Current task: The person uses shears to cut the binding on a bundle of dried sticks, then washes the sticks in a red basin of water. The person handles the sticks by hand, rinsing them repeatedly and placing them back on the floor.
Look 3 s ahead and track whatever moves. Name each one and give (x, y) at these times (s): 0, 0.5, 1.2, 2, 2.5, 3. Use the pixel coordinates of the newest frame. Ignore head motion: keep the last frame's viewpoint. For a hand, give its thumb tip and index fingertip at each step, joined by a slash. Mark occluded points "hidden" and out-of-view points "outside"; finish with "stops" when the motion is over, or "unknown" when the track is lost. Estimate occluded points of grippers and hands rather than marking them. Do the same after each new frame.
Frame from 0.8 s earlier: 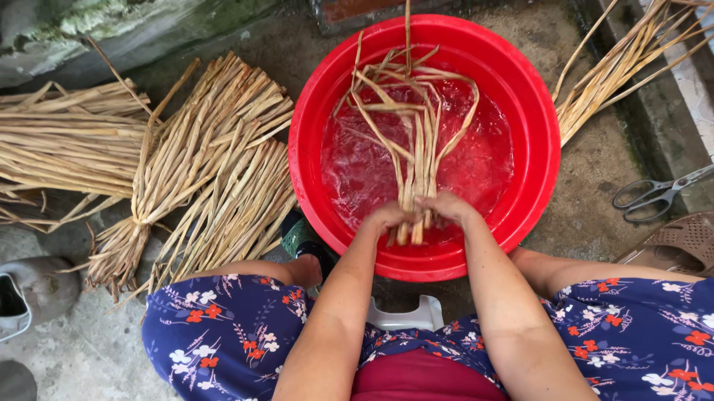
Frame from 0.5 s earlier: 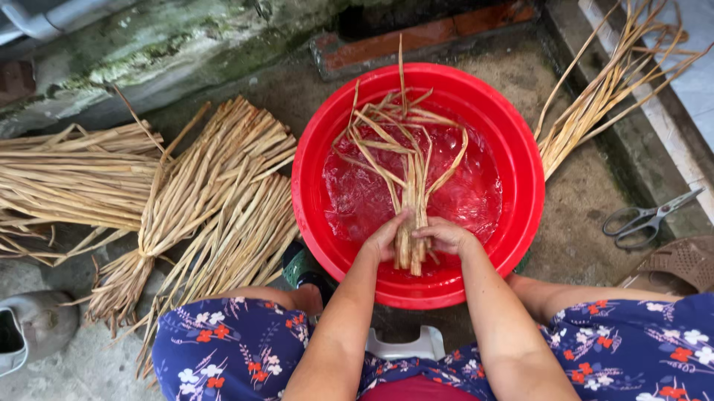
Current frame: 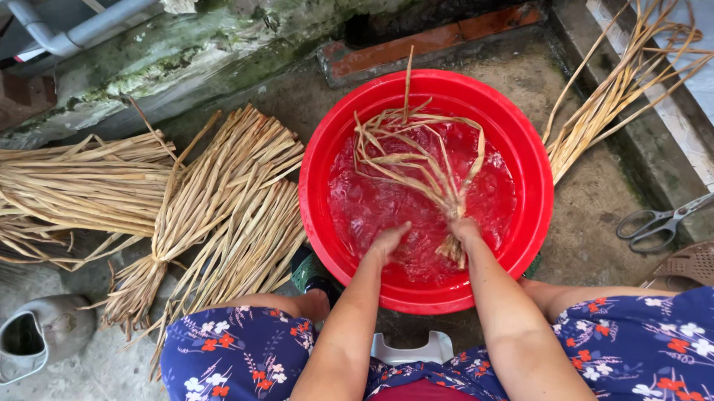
small bunch of dried stalks: (435, 180) (393, 170) (416, 140) (390, 176) (547, 53) outside
left hand: (419, 216)/(414, 224) (393, 175)/(395, 180) (313, 161)/(332, 175) (392, 190)/(394, 192) (362, 138)/(376, 140) (400, 150)/(400, 144)
right hand: (439, 220)/(441, 224) (389, 230)/(391, 221) (448, 185)/(446, 177) (396, 240)/(400, 239) (661, 100)/(647, 94) outside

